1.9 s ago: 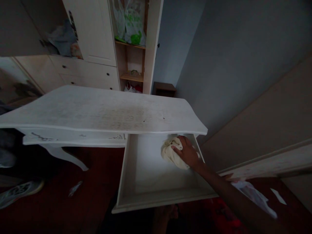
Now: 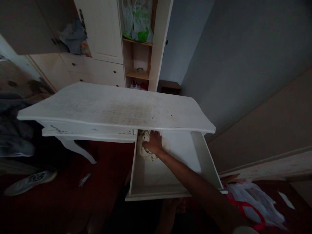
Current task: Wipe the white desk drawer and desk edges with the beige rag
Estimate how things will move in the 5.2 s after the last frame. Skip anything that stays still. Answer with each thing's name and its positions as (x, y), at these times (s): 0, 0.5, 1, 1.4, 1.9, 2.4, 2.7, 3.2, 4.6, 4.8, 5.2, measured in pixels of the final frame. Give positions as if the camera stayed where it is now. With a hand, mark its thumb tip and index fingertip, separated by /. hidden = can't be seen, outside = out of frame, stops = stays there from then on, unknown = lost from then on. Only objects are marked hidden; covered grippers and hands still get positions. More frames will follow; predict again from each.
beige rag: (148, 147) (148, 159) (149, 181) (156, 180) (188, 175) (186, 164) (184, 147) (179, 141) (150, 148) (144, 150) (143, 172)
white desk drawer: (173, 164) (173, 165) (174, 165) (174, 164) (164, 166) (162, 168) (163, 169) (165, 167) (174, 165) stops
left hand: (181, 196)/(181, 198) (182, 197)/(181, 200) (175, 191)/(179, 195) (182, 196)/(183, 199) (180, 195)/(181, 197) (181, 194)/(179, 197) (180, 194)/(179, 197) (180, 195)/(180, 199) (181, 196)/(182, 198) stops
right hand: (144, 144)/(150, 131) (143, 158)/(140, 151) (142, 191)/(137, 174) (148, 187)/(145, 181) (196, 185)/(185, 174) (192, 163)/(183, 155) (188, 150)/(183, 140) (180, 138)/(180, 134) (153, 144)/(150, 136) (142, 147)/(140, 135) (144, 187)/(129, 178)

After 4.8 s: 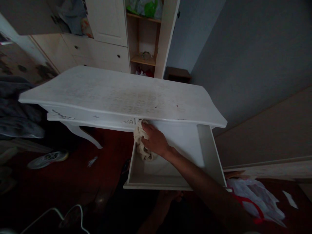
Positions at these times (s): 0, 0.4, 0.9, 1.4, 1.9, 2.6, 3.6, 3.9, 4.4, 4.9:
beige rag: (144, 140) (142, 162) (168, 165) (201, 165) (198, 142) (186, 147) (186, 153) (186, 155) (184, 146) (157, 145)
white desk drawer: (176, 156) (176, 155) (174, 155) (164, 156) (164, 158) (164, 158) (165, 158) (167, 158) (168, 157) (172, 157)
left hand: (180, 188)/(180, 189) (179, 189)/(180, 191) (174, 186)/(171, 186) (178, 186)/(178, 189) (178, 185)/(177, 188) (179, 186)/(178, 190) (178, 187)/(178, 190) stops
right hand: (143, 136)/(141, 124) (142, 177)/(128, 167) (174, 191)/(156, 185) (221, 187)/(199, 181) (198, 147)/(196, 148) (190, 143)/(186, 131) unknown

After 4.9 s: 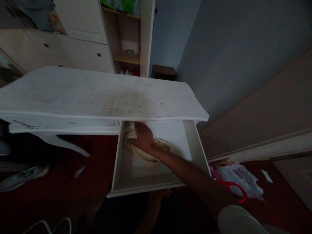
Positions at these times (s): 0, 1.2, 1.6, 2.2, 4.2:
beige rag: (144, 146) hidden (180, 159) (175, 139) (157, 140)
left hand: (168, 186)/(169, 190) (168, 188)/(170, 192) (168, 187)/(170, 191) (163, 181)/(165, 181) (168, 186)/(170, 187)

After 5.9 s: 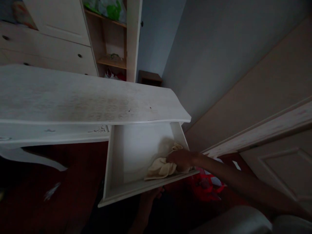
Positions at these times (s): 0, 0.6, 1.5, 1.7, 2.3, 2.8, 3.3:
beige rag: (166, 166) (166, 154) stops
right hand: (176, 168)/(169, 167) (177, 156)/(169, 146) (172, 145)/(164, 142) (173, 150)/(163, 146) (174, 152)/(164, 146) (175, 159)/(164, 145) (171, 153)/(162, 149)

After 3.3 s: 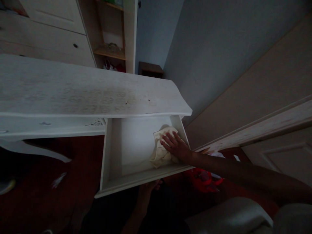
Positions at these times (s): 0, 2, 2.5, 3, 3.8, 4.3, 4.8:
beige rag: (164, 147) (166, 92) stops
white desk drawer: (144, 152) (147, 152) (147, 150) (146, 135) (144, 120) (145, 120) (142, 120)
left hand: (157, 178)/(159, 179) (153, 175)/(157, 178) (152, 175)/(159, 178) (148, 150)/(155, 154) (146, 119)/(150, 126) stops
right hand: (170, 147)/(160, 143) (168, 102)/(170, 88) stops

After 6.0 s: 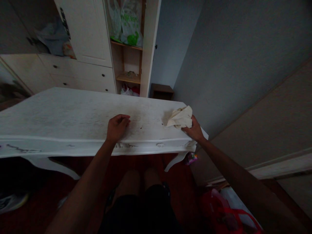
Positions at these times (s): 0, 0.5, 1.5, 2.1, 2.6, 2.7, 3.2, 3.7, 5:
beige rag: (181, 118) (141, 115) (134, 124) (133, 152) (158, 152) (161, 155) (190, 154) (187, 153) (162, 172)
left hand: (128, 118)/(129, 118) (124, 112)/(121, 106) (132, 121)/(130, 115) (134, 157)/(132, 150) (158, 152)/(153, 144) (161, 154)/(155, 146) (184, 147)/(182, 145) (181, 144)/(178, 142) (158, 163)/(155, 161)
right hand: (181, 127)/(185, 115) (144, 126)/(156, 104) (173, 141)/(170, 144) (183, 123)/(183, 122) stops

